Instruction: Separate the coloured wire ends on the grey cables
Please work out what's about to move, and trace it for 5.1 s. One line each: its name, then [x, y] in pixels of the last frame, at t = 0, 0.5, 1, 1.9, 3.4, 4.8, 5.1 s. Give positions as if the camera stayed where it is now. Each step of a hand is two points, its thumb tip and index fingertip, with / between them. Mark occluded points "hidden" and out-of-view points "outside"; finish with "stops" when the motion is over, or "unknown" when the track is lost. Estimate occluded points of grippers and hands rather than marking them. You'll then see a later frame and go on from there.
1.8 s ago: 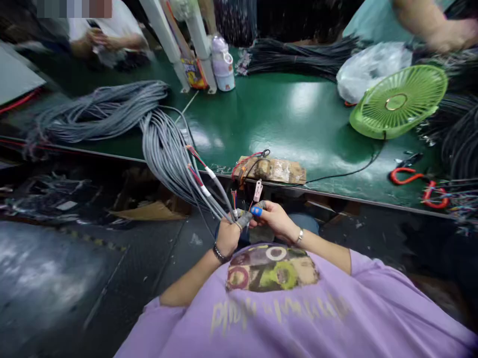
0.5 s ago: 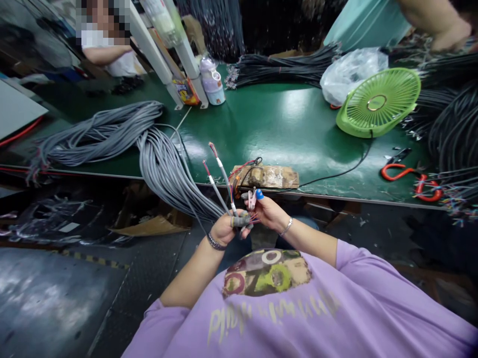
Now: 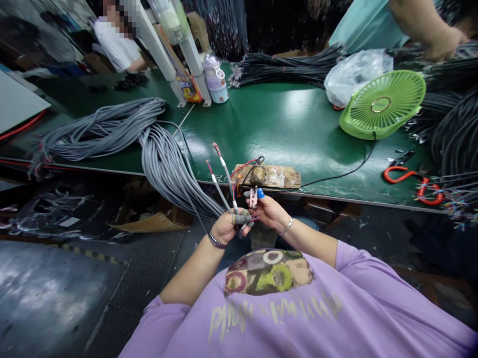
right hand: [255, 188]/[249, 194] [259, 186]/[249, 197] [255, 193]/[254, 202] [261, 185]/[249, 198] [255, 212]/[259, 215] [261, 185]/[249, 197] [258, 187]/[250, 196]

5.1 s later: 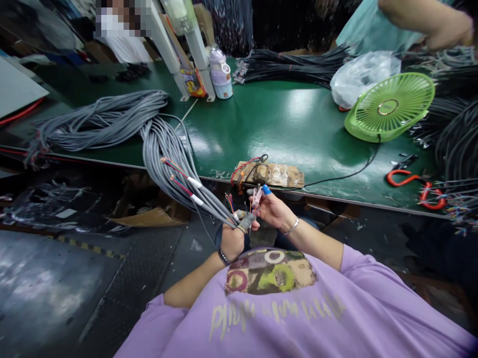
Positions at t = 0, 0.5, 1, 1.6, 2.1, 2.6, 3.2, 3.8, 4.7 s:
right hand: [261, 184]/[253, 194] [264, 183]/[254, 194] [253, 216]/[254, 218] [253, 214]/[255, 219] [258, 185]/[252, 196] [260, 183]/[252, 193] [256, 216]/[256, 218] [255, 214]/[259, 216] [261, 206]/[260, 211]

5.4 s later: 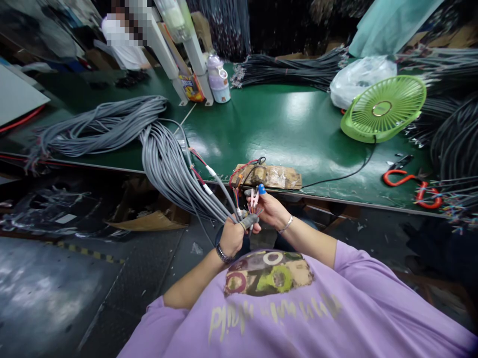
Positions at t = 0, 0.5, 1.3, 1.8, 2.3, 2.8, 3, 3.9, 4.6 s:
left hand: [257, 214]/[257, 224] [254, 218]/[254, 228] [252, 213]/[253, 222] [253, 215]/[254, 223] [253, 219]/[254, 226] [257, 224]/[255, 231] [250, 217]/[251, 226] [250, 218]/[251, 226] [255, 214]/[255, 221]
right hand: [258, 182]/[250, 194] [261, 187]/[251, 197] [258, 184]/[251, 195] [257, 182]/[251, 194] [259, 207]/[254, 212] [252, 219]/[255, 220] [253, 220]/[257, 220] [250, 215]/[256, 218] [258, 185]/[251, 196]

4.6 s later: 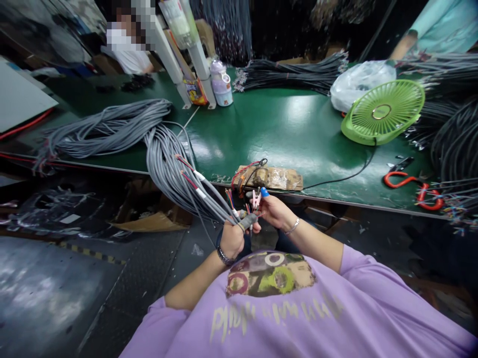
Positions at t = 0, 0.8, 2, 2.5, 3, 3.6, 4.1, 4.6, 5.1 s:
left hand: [257, 214]/[256, 222] [256, 218]/[256, 227] [257, 213]/[257, 222] [253, 217]/[254, 224] [256, 214]/[256, 223] [261, 228]/[258, 233] [253, 221]/[254, 225] [252, 223]/[254, 226] [251, 218]/[253, 225]
right hand: [260, 186]/[252, 197] [265, 186]/[253, 198] [260, 185]/[252, 195] [258, 190]/[252, 196] [259, 188]/[250, 197] [251, 221]/[253, 223] [257, 222]/[256, 218] [251, 218]/[255, 219] [263, 196]/[258, 207]

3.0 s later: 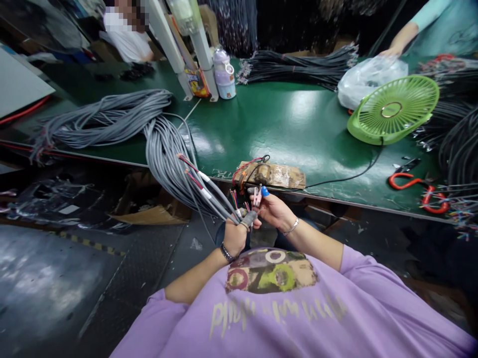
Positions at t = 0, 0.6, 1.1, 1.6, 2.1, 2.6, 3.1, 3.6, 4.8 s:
left hand: [256, 212]/[257, 220] [261, 226]/[258, 231] [253, 219]/[255, 223] [253, 220]/[254, 224] [252, 216]/[253, 222] [257, 212]/[257, 219] [257, 217]/[257, 224] [255, 212]/[256, 217] [251, 211]/[252, 216]
right hand: [261, 185]/[251, 194] [252, 219]/[254, 221] [258, 220]/[256, 216] [251, 216]/[256, 217] [265, 194]/[259, 204] [259, 186]/[253, 194] [264, 183]/[254, 197] [259, 184]/[253, 195] [259, 188]/[256, 197]

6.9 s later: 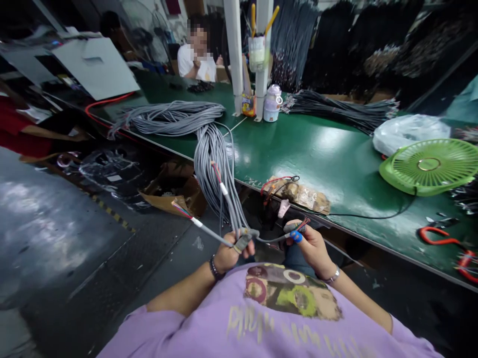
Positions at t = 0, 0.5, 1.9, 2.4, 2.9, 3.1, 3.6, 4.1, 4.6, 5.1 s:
bundle of grey cables: [213, 164] [214, 163] [220, 162] [220, 163] [219, 164] [219, 163] stops
left hand: [251, 236]/[256, 243] [250, 250]/[247, 254] [266, 238]/[261, 248] [272, 237]/[275, 237] [269, 223]/[264, 232] [271, 228]/[267, 236] [277, 237]/[270, 245] [273, 232]/[269, 239] [274, 233]/[269, 237] [274, 237]/[268, 240]
right hand: [292, 233]/[286, 231] [268, 244]/[267, 227] [275, 239]/[269, 233] [279, 233]/[276, 235] [268, 244]/[268, 237] [269, 234]/[271, 236] [272, 230]/[276, 233] [274, 229]/[275, 231] [273, 229]/[277, 233] [268, 230]/[271, 231]

